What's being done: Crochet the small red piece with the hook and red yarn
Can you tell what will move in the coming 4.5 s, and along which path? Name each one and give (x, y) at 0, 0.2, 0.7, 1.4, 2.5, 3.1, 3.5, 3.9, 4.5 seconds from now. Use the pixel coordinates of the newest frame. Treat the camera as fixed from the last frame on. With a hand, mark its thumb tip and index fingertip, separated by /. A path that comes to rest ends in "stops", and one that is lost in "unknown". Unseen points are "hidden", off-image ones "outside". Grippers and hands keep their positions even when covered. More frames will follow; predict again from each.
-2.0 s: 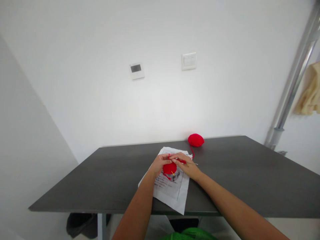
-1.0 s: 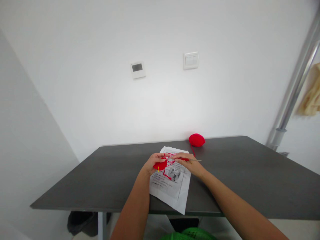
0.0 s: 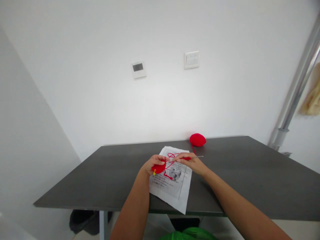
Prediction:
small red crochet piece: (158, 167) (160, 169) (161, 168) (162, 167) (162, 167) (163, 172) (163, 168) (168, 165) (171, 169)
red-handled crochet hook: (186, 158) (187, 157) (187, 157) (188, 154) (188, 156) (188, 156) (188, 156) (193, 154) (186, 159)
left hand: (165, 164)/(169, 160) (166, 164)/(170, 160) (167, 164)/(168, 163) (168, 162)/(168, 161) (168, 163)/(168, 162) (171, 167)/(170, 167) (170, 163)/(170, 163) (171, 159)/(169, 158) (176, 162)/(172, 162)
right hand: (177, 161)/(175, 161) (178, 160)/(176, 160) (178, 158)/(176, 159) (180, 155)/(179, 156) (178, 157)/(178, 159) (178, 160)/(177, 161) (179, 157)/(178, 158) (188, 145)/(186, 154) (177, 161)/(174, 160)

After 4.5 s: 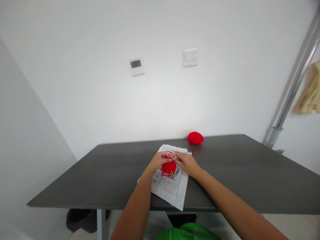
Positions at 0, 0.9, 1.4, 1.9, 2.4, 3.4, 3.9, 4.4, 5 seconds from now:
small red crochet piece: (169, 167) (169, 168) (169, 166) (170, 165) (168, 160) (167, 157) (167, 157) (166, 157) (167, 159)
red-handled crochet hook: (184, 157) hidden hidden hidden (191, 152) (184, 150) (184, 150) (182, 152) (185, 155)
left hand: (174, 160)/(170, 160) (173, 161)/(173, 161) (173, 160)/(171, 155) (174, 159)/(172, 158) (170, 155)/(170, 154) (168, 152)/(168, 150) stops
right hand: (175, 159)/(172, 159) (175, 158)/(176, 161) (175, 157)/(176, 160) (176, 155)/(175, 158) (196, 140)/(188, 146) (187, 144)/(180, 151) (188, 144)/(181, 150) (183, 149)/(177, 153) (177, 152)/(176, 154)

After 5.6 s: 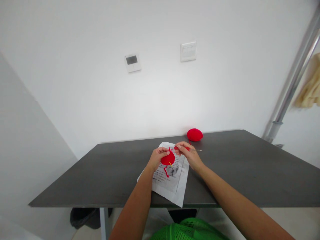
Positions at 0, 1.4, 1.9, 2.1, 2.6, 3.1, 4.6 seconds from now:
small red crochet piece: (168, 158) (177, 155) (177, 154) (186, 143) (197, 139) (193, 141) (190, 141)
red-handled crochet hook: (185, 149) (184, 150) (185, 148) (195, 143) (207, 143) (202, 143) (200, 143)
left hand: (170, 153)/(169, 152) (167, 151)/(168, 150) (152, 147)/(153, 144) (140, 146)/(139, 143) (121, 149)/(125, 148) (162, 156)/(162, 155) (158, 149)/(159, 150)
right hand: (178, 145)/(175, 147) (177, 152)/(176, 147) (178, 150)/(179, 148) (188, 143)/(190, 141) (200, 140)/(203, 138) (195, 141)/(198, 139) (194, 142)/(196, 139)

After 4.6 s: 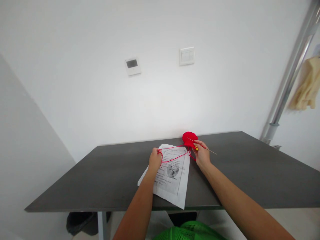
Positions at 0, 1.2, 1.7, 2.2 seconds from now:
small red crochet piece: (190, 143) (179, 157) (174, 164) (173, 164)
red-handled crochet hook: (200, 145) (187, 150) (182, 155) (180, 156)
left hand: (159, 152)/(160, 152) (165, 149)/(168, 145) (156, 144)/(165, 145) (154, 144)/(157, 138)
right hand: (193, 144)/(196, 142) (180, 151)/(180, 149) (174, 158)/(174, 156) (174, 159)/(173, 157)

